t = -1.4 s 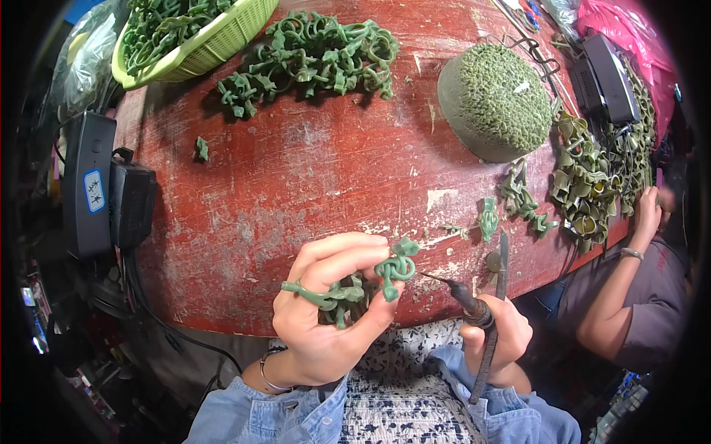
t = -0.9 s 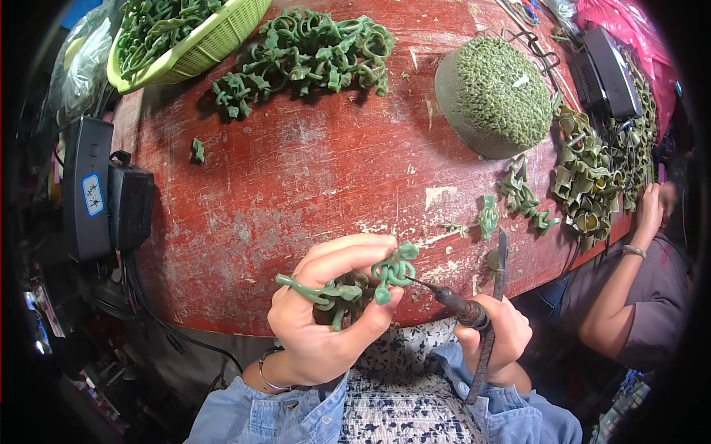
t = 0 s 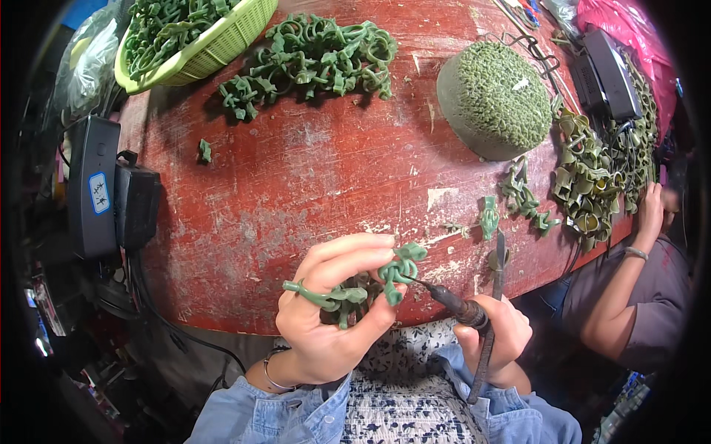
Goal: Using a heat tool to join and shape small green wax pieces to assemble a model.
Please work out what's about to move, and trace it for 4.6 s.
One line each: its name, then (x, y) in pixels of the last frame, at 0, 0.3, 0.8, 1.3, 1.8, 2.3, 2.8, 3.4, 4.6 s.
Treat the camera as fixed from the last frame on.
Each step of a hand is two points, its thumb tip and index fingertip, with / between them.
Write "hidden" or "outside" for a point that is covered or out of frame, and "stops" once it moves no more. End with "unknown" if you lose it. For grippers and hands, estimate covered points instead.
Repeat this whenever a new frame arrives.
soldering iron heat tool: (459, 307) (456, 308) (455, 306) (454, 305) (463, 308) (455, 306) (473, 303) (493, 309) (574, 318)
long flat metal blade: (492, 320) (491, 320) (489, 320) (490, 319) (493, 319) (490, 318) (496, 319) (503, 315) (527, 313)
green wax knot ring: (400, 272) (402, 270) (400, 269) (398, 271) (398, 271) (398, 272) (397, 272) (405, 287) (409, 295)
bunch of green wax rings: (341, 300) (344, 301) (347, 301) (346, 302) (345, 301) (344, 301) (344, 301) (353, 293) (355, 327)
right hand: (440, 329)/(473, 300) (437, 330)/(472, 302) (435, 327)/(469, 300) (434, 328)/(467, 299) (440, 327)/(471, 302) (435, 328)/(469, 299) (444, 325)/(475, 297) (466, 327)/(478, 299) (531, 331)/(489, 284)

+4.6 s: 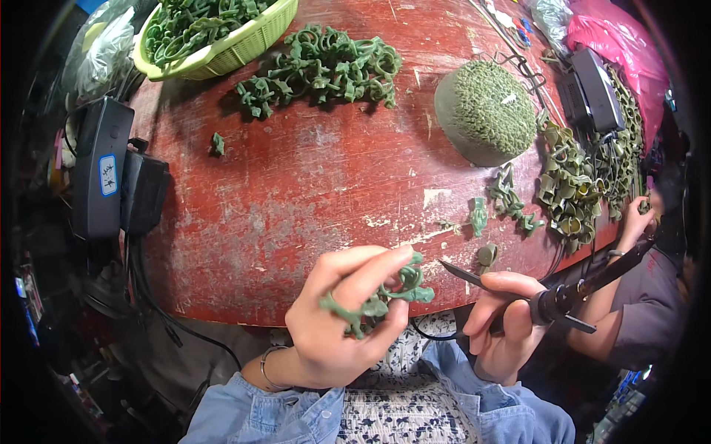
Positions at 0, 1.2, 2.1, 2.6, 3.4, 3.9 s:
soldering iron heat tool: (561, 300) (513, 291) (516, 296) (505, 306) (528, 183) (410, 80)
long flat metal blade: (518, 297) (506, 307) (482, 303) (484, 309) (544, 266) (431, 144)
green wax knot ring: (410, 282) (428, 302) (440, 304) (430, 295) (395, 179) (372, 115)
bunch of green wax rings: (360, 312) (360, 310) (359, 319) (359, 304) (328, 275) (301, 270)
left hand: (389, 295)/(401, 253) (414, 320)/(424, 305) (415, 320)/(415, 282) (404, 303)/(406, 267) (310, 254)/(351, 215) (279, 252)/(314, 227)
right hand: (522, 311)/(481, 275) (447, 315)/(448, 295) (455, 316)/(450, 283) (442, 315)/(442, 290) (489, 190)/(467, 181) (388, 106)/(403, 98)

